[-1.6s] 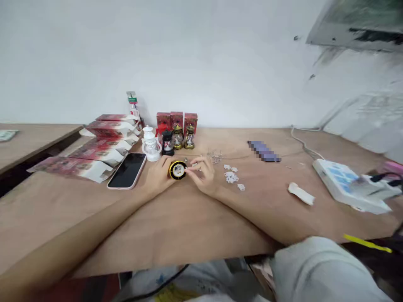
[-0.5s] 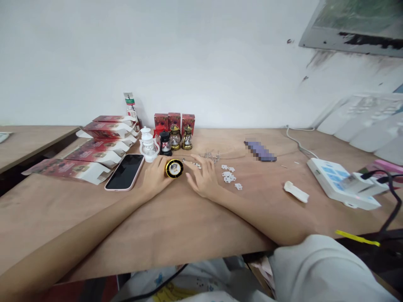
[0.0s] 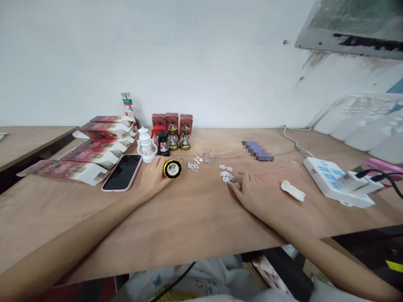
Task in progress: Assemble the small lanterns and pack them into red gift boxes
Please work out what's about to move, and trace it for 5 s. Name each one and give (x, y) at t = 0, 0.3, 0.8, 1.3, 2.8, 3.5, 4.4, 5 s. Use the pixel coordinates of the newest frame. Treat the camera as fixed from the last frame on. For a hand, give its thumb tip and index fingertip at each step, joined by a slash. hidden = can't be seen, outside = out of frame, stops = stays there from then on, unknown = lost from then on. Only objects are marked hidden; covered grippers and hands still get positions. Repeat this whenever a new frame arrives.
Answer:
white battery cover: (237, 185) (231, 178) (188, 192) (175, 176) (176, 175) hidden hidden hidden
right hand: (231, 182)/(237, 177) (227, 179)/(229, 183) (190, 200)/(191, 201) (180, 180)/(174, 181) (178, 179)/(181, 184) (180, 180)/(180, 172) (180, 178)/(187, 171) (183, 173)/(183, 168)

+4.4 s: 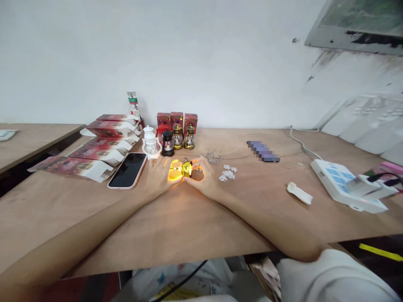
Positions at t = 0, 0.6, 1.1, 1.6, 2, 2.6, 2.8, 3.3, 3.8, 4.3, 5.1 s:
right hand: (185, 176)/(191, 170) (188, 172)/(187, 167) (188, 173)/(187, 167) (189, 171)/(185, 166) (192, 169)/(186, 163) (209, 164)/(201, 159) (209, 164)/(202, 160) (212, 164)/(202, 160) (207, 162)/(202, 160) (197, 171)/(196, 166) (197, 175)/(188, 172)

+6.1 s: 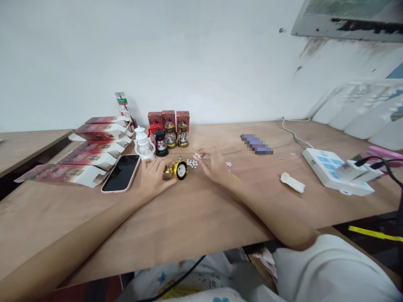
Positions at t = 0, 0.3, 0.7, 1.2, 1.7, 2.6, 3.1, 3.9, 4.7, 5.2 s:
gold mini lantern: (176, 170) (173, 167) (173, 166) (157, 158) (165, 162) stops
white battery cover: (181, 170) (176, 167) (176, 166) (155, 157) hidden hidden hidden hidden hidden hidden
thin wire lantern handle: hidden hidden hidden (201, 150) (184, 185) (175, 196) (163, 209) (172, 202) (188, 167) (189, 167)
left hand: (175, 174)/(172, 164) (172, 174)/(169, 161) (172, 174)/(169, 163) (166, 162)/(153, 147) (162, 157)/(151, 155) (168, 160)/(157, 158) (168, 160)/(158, 158) (169, 160)/(159, 159) (168, 155)/(166, 155) (168, 155)/(166, 155)
right hand: (197, 159)/(196, 155) (210, 157)/(206, 152) (211, 155)/(205, 152) (201, 156)/(201, 150) (186, 191)/(179, 170) (178, 199)/(171, 182) (166, 214)/(167, 186) (171, 205)/(172, 186) (182, 174)/(185, 160) (183, 173)/(185, 160)

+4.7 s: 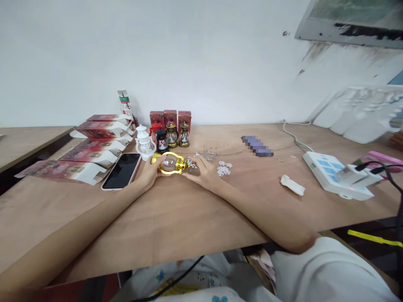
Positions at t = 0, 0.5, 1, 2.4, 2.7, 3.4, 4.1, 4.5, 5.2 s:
gold mini lantern: (169, 164) (169, 163) (171, 165) (182, 165) (181, 163) (185, 162) stops
red gift box: (62, 171) (62, 171) (62, 171) (62, 171) (62, 171) (58, 174) (165, 162) (166, 170) (166, 170)
left hand: (169, 155)/(167, 155) (169, 154)/(167, 155) (171, 156)/(169, 155) (182, 175)/(175, 163) (178, 179)/(179, 166) (67, 186)/(78, 169) (168, 178)/(168, 159) (164, 184)/(169, 172) (166, 186)/(174, 178)
right hand: (183, 173)/(186, 159) (183, 172)/(185, 159) (185, 174)/(184, 159) (187, 176)/(177, 162) (183, 180)/(172, 168) (188, 177)/(179, 171) (184, 182)/(182, 164) (183, 185)/(182, 183) (184, 180)/(181, 166)

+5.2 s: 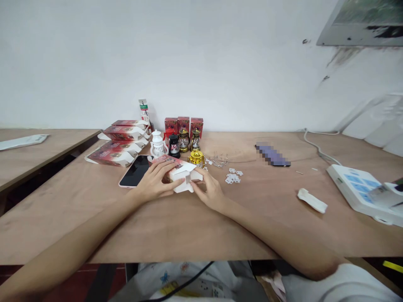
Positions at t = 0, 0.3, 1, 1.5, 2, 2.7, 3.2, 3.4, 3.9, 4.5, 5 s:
gold mini lantern: (196, 160) (196, 160) (196, 160) (196, 160) (196, 160) (196, 160) (196, 160) (196, 160) (196, 165) (217, 134) (184, 148)
red gift box: (176, 171) (171, 175) (170, 181) (170, 182) (170, 181) (173, 178) (167, 175) (169, 176) (174, 177) (181, 179) (178, 181)
left hand: (176, 186)/(184, 180) (178, 192)/(182, 180) (179, 195)/(181, 184) (184, 196)/(185, 185) (184, 196)/(185, 183) (187, 213)/(185, 195) unknown
right hand: (193, 183)/(191, 169) (192, 185)/(189, 175) (197, 189)/(191, 185) (187, 189)/(190, 187) (184, 193)/(183, 176) (183, 202)/(182, 179) (187, 197)/(174, 199) (195, 180)/(199, 163) (194, 171)/(204, 151) (212, 136)/(236, 112) (182, 149)/(187, 126)

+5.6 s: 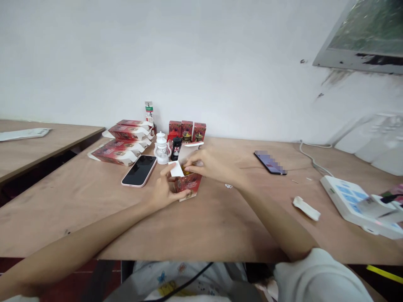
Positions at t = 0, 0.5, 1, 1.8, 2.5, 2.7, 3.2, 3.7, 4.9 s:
red gift box: (188, 181) (189, 181) (189, 181) (188, 181) (188, 181) (187, 179) (185, 179) (223, 138) (211, 133)
left hand: (188, 191)/(174, 164) (187, 193)/(183, 168) (186, 191)/(181, 164) (188, 192)/(178, 155) (187, 190)/(182, 163) (188, 189)/(176, 158) (189, 191)/(185, 170) (192, 201)/(192, 182) (191, 200)/(192, 182)
right hand: (187, 168)/(185, 171) (197, 154)/(190, 133) (198, 160)/(187, 140) (196, 155)/(183, 147) (193, 157)/(179, 151) (192, 166)/(179, 159) (187, 185)/(173, 161) (221, 145)/(218, 125) (199, 144)/(194, 147)

